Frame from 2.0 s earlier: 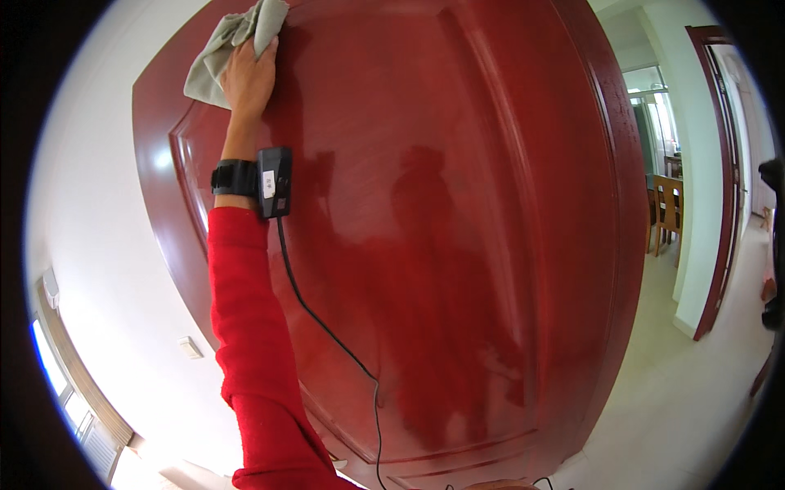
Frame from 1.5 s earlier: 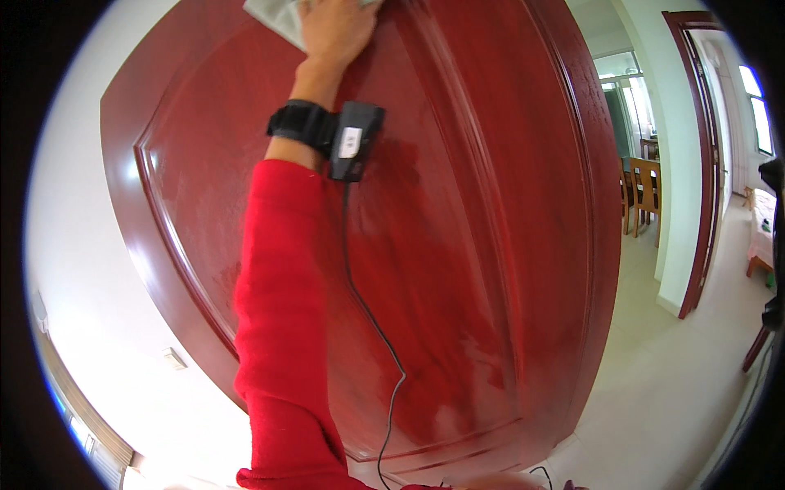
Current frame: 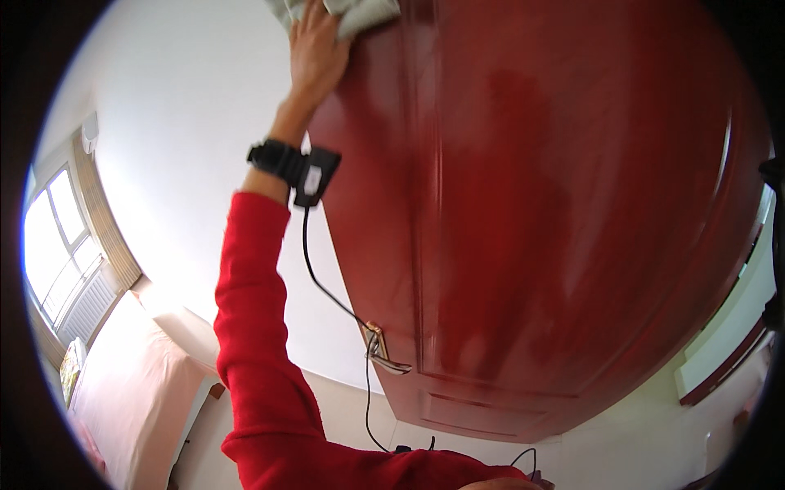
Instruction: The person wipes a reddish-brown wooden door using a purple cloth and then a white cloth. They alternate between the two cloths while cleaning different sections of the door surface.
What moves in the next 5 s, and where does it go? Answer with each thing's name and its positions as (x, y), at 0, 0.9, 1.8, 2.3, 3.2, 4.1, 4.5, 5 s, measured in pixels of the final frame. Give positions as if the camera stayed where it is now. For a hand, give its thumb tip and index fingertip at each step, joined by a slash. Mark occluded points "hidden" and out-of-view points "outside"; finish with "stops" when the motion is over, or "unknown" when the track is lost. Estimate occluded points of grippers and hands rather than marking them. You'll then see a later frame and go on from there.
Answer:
white cloth: (343, 12) (378, 259) hidden hidden (411, 345) (227, 119) (304, 204) (373, 273)
left hand: (344, 29)/outside (369, 290)/(377, 277) unknown
right hand: (533, 468)/(533, 466) (536, 481)/(536, 483) (540, 483)/(540, 481) (539, 483)/(537, 481) (541, 477)/(538, 480) (541, 475)/(540, 474) (539, 486)/(537, 486) (546, 473)/(543, 470)

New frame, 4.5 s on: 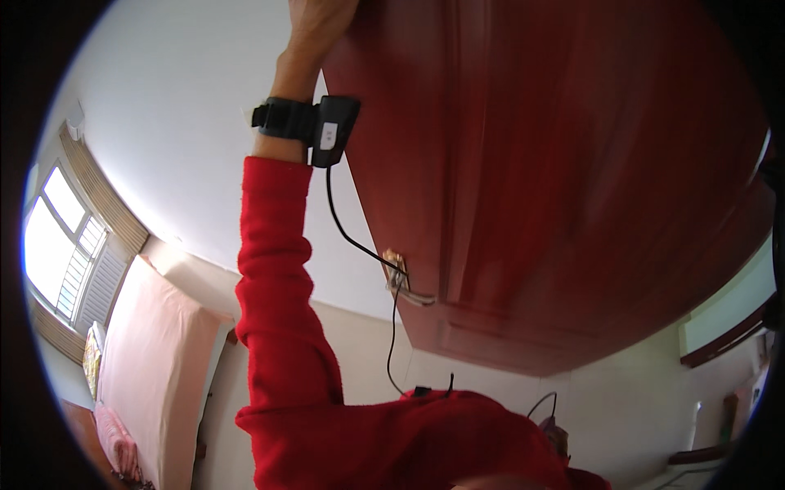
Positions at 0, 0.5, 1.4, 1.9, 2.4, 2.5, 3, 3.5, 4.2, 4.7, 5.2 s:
white cloth: (310, 124) (391, 196) (364, 210) outside hidden hidden hidden hidden (697, 195) hidden hidden
purple cloth: (548, 428) (548, 414) (540, 441) (546, 439) (553, 426) (552, 427) (549, 432) (540, 445) (551, 435) (550, 439) hidden
left hand: outside (390, 233)/(396, 213) (336, 196)/(334, 188) outside unknown
right hand: (549, 426)/(547, 425) (557, 413)/(554, 409) (545, 433)/(544, 434) (552, 429)/(549, 436) (560, 410)/(554, 416) (560, 412)/(554, 417) (557, 422)/(554, 423) (548, 437)/(548, 435) (549, 432)/(552, 432) (554, 434)/(554, 439) (557, 425)/(560, 424)

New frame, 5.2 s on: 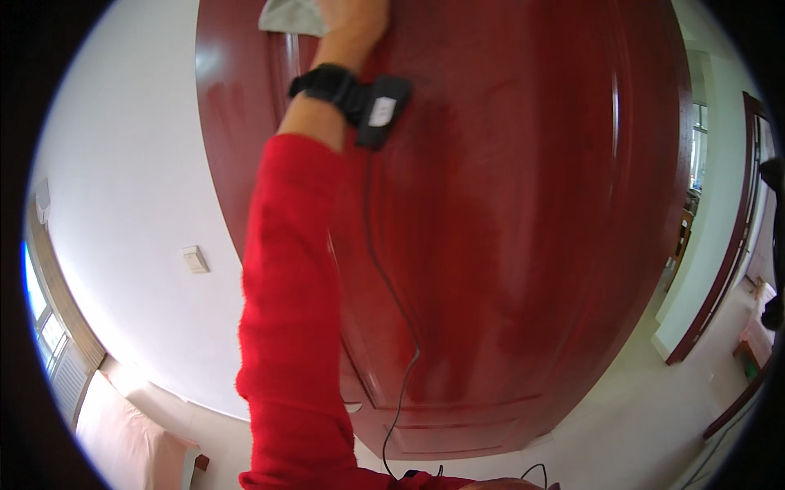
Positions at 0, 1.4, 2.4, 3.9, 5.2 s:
white cloth: (292, 16) (505, 190) (411, 215) (367, 371) (432, 437)
purple cloth: hidden (530, 483) (538, 488) (530, 478) outside
left hand: outside (497, 233)/(534, 223) (406, 260)/(439, 238) (371, 391)/(378, 377) (428, 428)/(429, 424)
right hand: (549, 482)/(552, 480) (536, 481)/(536, 474) (541, 485)/(541, 482) (538, 465)/(533, 469) outside

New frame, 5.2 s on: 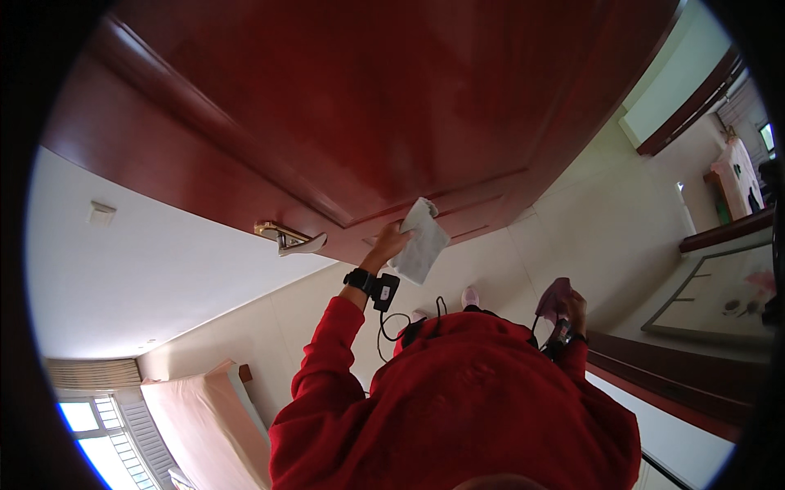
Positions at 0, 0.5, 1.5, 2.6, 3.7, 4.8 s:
white cloth: (420, 240) (362, 269) (508, 183) (566, 6) hidden hidden
purple cloth: (554, 300) (566, 298) (572, 287) (574, 289) (564, 271) (560, 276)
left hand: (412, 232)/(410, 226) (345, 261)/(348, 257) (502, 174)/(498, 170) (576, 3)/outside unknown
right hand: (563, 296)/(562, 290) (576, 295)/(573, 292) (580, 284)/(579, 280) (581, 288)/(580, 282) (570, 265)/(567, 261) (566, 275)/(564, 267)

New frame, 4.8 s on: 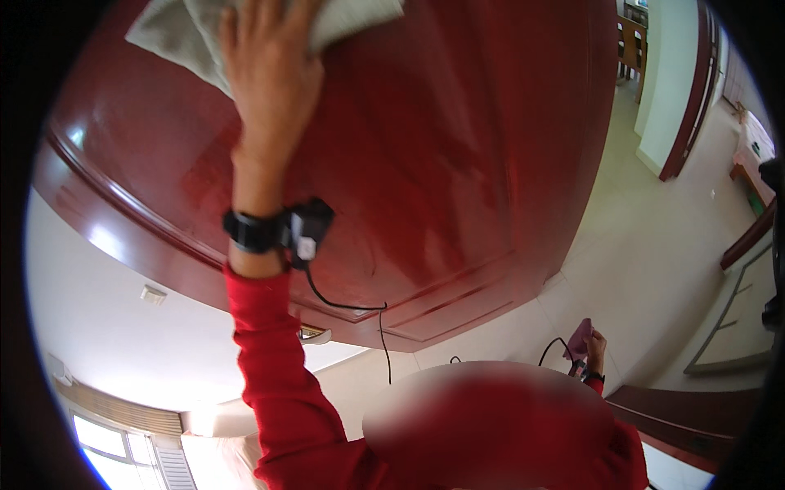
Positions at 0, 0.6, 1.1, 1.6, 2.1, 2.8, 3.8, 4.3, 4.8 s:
white cloth: (233, 27) (458, 202) (471, 246) (453, 273) (423, 281) (276, 285) (111, 218) (69, 103) (129, 83)
purple cloth: (579, 341) (584, 344) (587, 344) (585, 342) (586, 346) (571, 366) (596, 336) (605, 330) (598, 328)
left hand: (302, 24)/outside (461, 231)/(482, 209) (468, 272)/(485, 252) (451, 296)/(464, 276) (435, 305)/(444, 280) (239, 294)/(258, 273) (107, 202)/(107, 200) unknown
right hand: (585, 338)/(583, 330) (590, 342)/(589, 333) (593, 340)/(590, 336) (592, 341)/(589, 335) (593, 340)/(591, 334) (577, 360)/(575, 357) (602, 320)/(599, 326) (613, 325)/(609, 321) (603, 319)/(599, 320)

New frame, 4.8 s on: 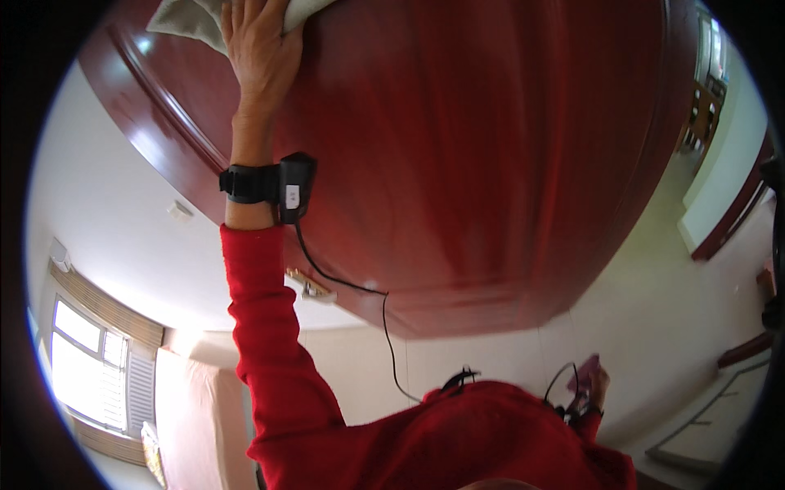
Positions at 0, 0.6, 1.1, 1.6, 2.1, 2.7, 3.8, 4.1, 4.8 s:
white cloth: (221, 17) (417, 181) (450, 272) (443, 291) (427, 305) (330, 295) (148, 113) (135, 66) (295, 113)
purple cloth: (584, 377) (577, 377) (589, 384) (586, 384) (584, 389) (572, 359) (584, 375) (585, 385) (573, 366)
left hand: outside (423, 207)/(448, 185) (442, 287)/(461, 277) (451, 300)/(451, 288) (418, 320)/(422, 306) (298, 300)/(309, 286) (160, 91)/(158, 87) (170, 23)/(163, 17) (325, 141)/(320, 110)
right hand: (592, 371)/(588, 371) (588, 373)/(586, 372) (599, 378)/(598, 377) (598, 381)/(597, 383) (594, 381)/(592, 380) (579, 354)/(578, 347) (591, 366)/(589, 368) (594, 375)/(592, 375) (583, 364)/(581, 358)

